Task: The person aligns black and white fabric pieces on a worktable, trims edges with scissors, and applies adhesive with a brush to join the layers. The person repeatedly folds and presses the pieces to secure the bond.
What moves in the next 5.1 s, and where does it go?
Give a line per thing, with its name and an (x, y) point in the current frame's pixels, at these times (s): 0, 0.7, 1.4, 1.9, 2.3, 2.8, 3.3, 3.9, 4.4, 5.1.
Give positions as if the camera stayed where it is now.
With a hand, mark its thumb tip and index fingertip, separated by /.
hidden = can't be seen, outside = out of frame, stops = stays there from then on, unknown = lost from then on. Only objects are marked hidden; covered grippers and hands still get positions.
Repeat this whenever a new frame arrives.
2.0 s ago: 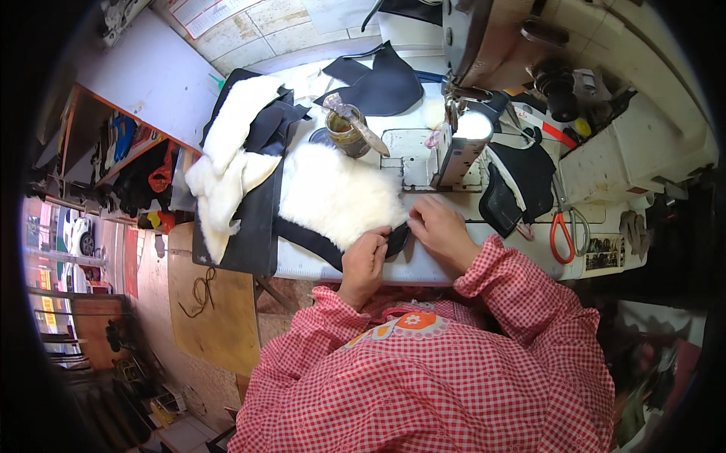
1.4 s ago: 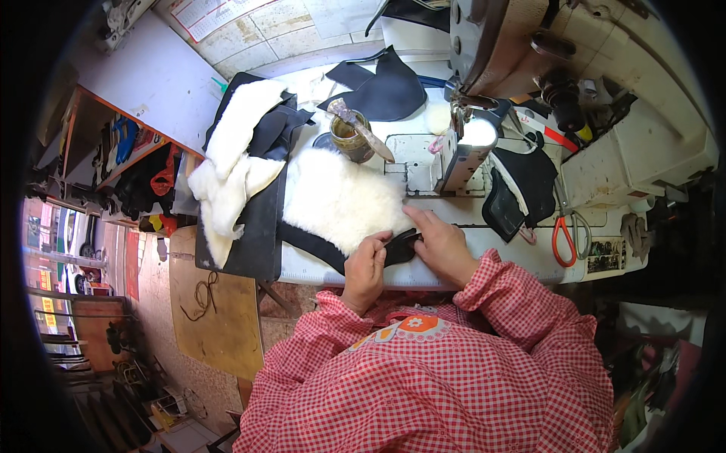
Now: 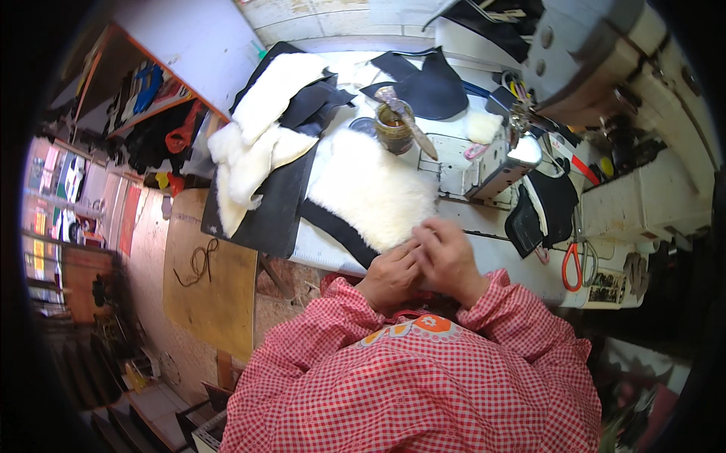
black leather piece with white fur lining: (369, 202) (374, 203) (373, 201) (374, 202) (373, 201) (372, 203) (372, 201) (374, 200) (375, 199) (384, 215)
left hand: (422, 273)/(426, 260) (390, 284)/(402, 267) (419, 271)/(416, 262) (422, 254)/(418, 248) (413, 269)/(418, 255) (413, 290)/(415, 265) (383, 295)/(387, 276) (355, 232)/(344, 240) (357, 235)/(348, 240) (351, 247)/(329, 232)
right hand: (422, 252)/(419, 234) (434, 291)/(428, 250) (439, 270)/(429, 246) (438, 247)/(435, 243) (447, 261)/(438, 248) (426, 257)/(412, 241) (384, 261)/(369, 224) (385, 271)/(367, 223) (397, 285)/(372, 244) (367, 279)/(350, 234)

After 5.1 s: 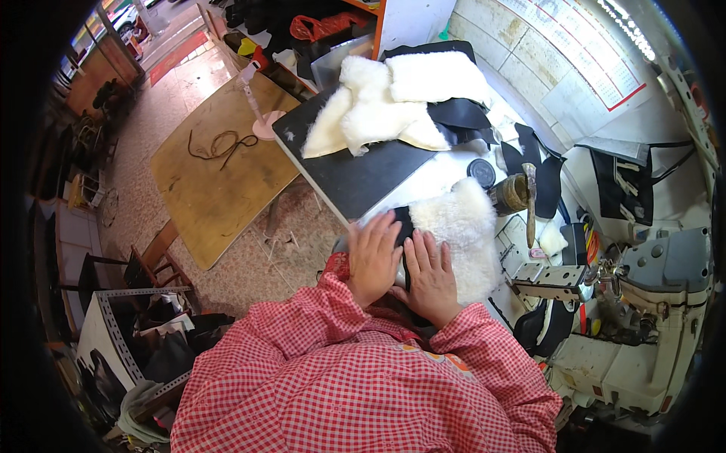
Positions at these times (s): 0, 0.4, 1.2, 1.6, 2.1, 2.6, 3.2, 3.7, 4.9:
black leather piece with white fur lining: (449, 249) (448, 254) (441, 335) (438, 334) (441, 332) (436, 329) (442, 331) (433, 332) (448, 325)
left hand: (404, 253)/(397, 227) (420, 258)/(413, 219) (414, 303)/(401, 296) (399, 292)/(408, 259) (399, 297)/(408, 278) (394, 287)/(401, 272) (395, 287)/(407, 275) (392, 291)/(403, 282) (455, 301)/(455, 289)
right hand: (391, 286)/(408, 240) (402, 305)/(402, 273) (511, 323)/(512, 317) (505, 324)/(503, 320) (496, 336)/(489, 317) (491, 329)/(490, 313) (493, 332)/(485, 312) (487, 322)/(477, 313) (484, 328)/(488, 310)

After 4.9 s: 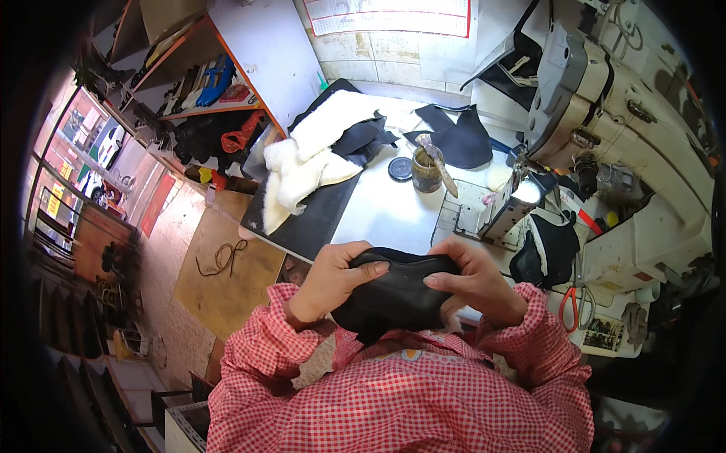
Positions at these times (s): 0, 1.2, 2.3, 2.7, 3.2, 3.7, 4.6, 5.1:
black leather piece with white fur lining: (394, 294) (396, 307) (401, 332) (416, 341) (578, 259) (548, 237) stops
unlined black leather piece with strap: (363, 138) (363, 138) (363, 138) (363, 138) (363, 138) (363, 139) (384, 265) (387, 261)
left hand: (386, 273)/(386, 264) (356, 309)/(364, 290) (377, 336)/(366, 327) (423, 320)/(438, 300) (385, 160)/(382, 152) (390, 155)/(384, 132) (325, 221)/(327, 214) (392, 251)/(383, 216)
right hand: (427, 283)/(428, 267) (437, 291)/(441, 273) (480, 333)/(485, 321) (472, 329)/(466, 303) (607, 272)/(608, 259) (544, 295)/(562, 274) (447, 300)/(446, 279) (462, 238)/(471, 210)

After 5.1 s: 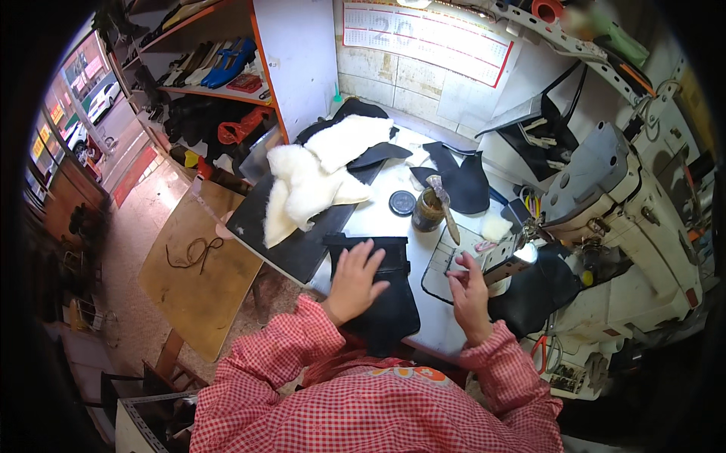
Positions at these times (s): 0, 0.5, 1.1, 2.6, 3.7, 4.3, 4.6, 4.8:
unlined black leather piece with strap: (375, 292) (375, 291) (376, 285) (377, 284) (378, 282) (378, 275) stops
wooden-handled glue brush: (446, 210) (443, 212) (448, 195) (420, 246) (412, 245) (420, 271) (421, 247) (426, 277)
left hand: (380, 282)/(379, 247) (391, 280)/(392, 256) (393, 274)/(395, 260) (388, 270)/(387, 261) (388, 271)/(388, 260) (390, 262)/(389, 252) stops
right hand: (451, 280)/(464, 255) (436, 233)/(454, 213) (450, 192)/(454, 196) (443, 244)/(440, 242) (430, 237)/(427, 240) (431, 260)/(430, 265) (436, 242)/(435, 247) (442, 268)/(439, 273)

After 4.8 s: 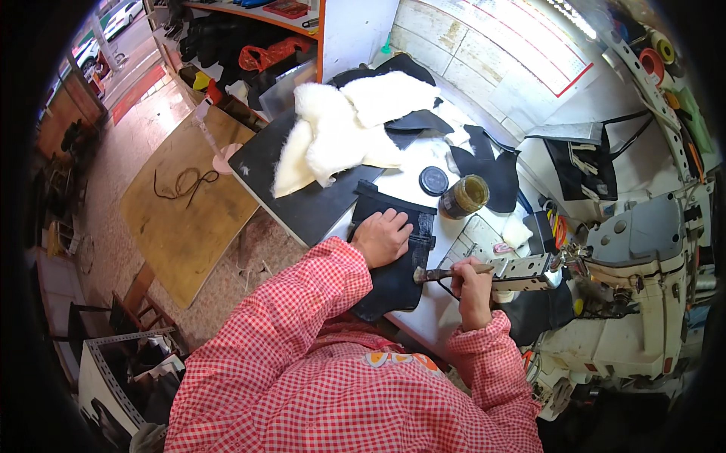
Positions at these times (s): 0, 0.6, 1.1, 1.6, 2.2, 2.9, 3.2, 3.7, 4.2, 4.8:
unlined black leather piece with strap: (390, 251) (391, 247) (393, 247) (390, 249) (390, 251) (390, 251) (390, 251) (388, 254) (379, 234) (385, 233)
wooden-handled glue brush: (451, 272) (454, 250) (447, 264) (447, 261) (444, 284) (454, 248) (447, 264) (494, 260) (496, 195) (497, 191)
left hand: (405, 240)/(409, 228) (406, 234)/(409, 223) (406, 235)/(409, 223) (406, 236)/(408, 224) (404, 235)/(410, 222) (405, 236)/(409, 221) (406, 234)/(410, 221) (399, 239)/(412, 216) (384, 220)/(391, 210) (387, 235)/(393, 218)
right hand: (460, 261)/(456, 266) (461, 241)/(457, 247) (450, 257)/(447, 263) (458, 258)/(453, 262) (453, 280)/(449, 282) (467, 248)/(459, 243) (461, 262)/(454, 259) (497, 267)/(495, 258) (502, 188)/(501, 191) (507, 181)/(503, 185)

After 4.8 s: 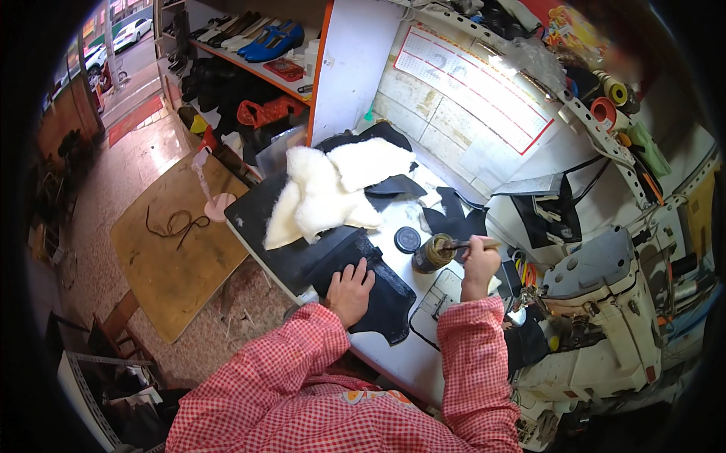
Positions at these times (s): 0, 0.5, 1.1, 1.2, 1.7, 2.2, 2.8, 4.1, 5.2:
wooden-handled glue brush: (465, 246) (460, 264) (433, 309) (431, 314) (430, 305) (426, 321) (426, 317) (418, 336) (421, 332)
right hand: (474, 237)/(471, 240) (481, 263)/(472, 265) (441, 305)/(434, 305) (440, 307)/(433, 306) (437, 300)/(430, 302) (434, 313)/(428, 315) (434, 314)/(427, 316) (422, 334)/(417, 335) (425, 333)/(420, 332)

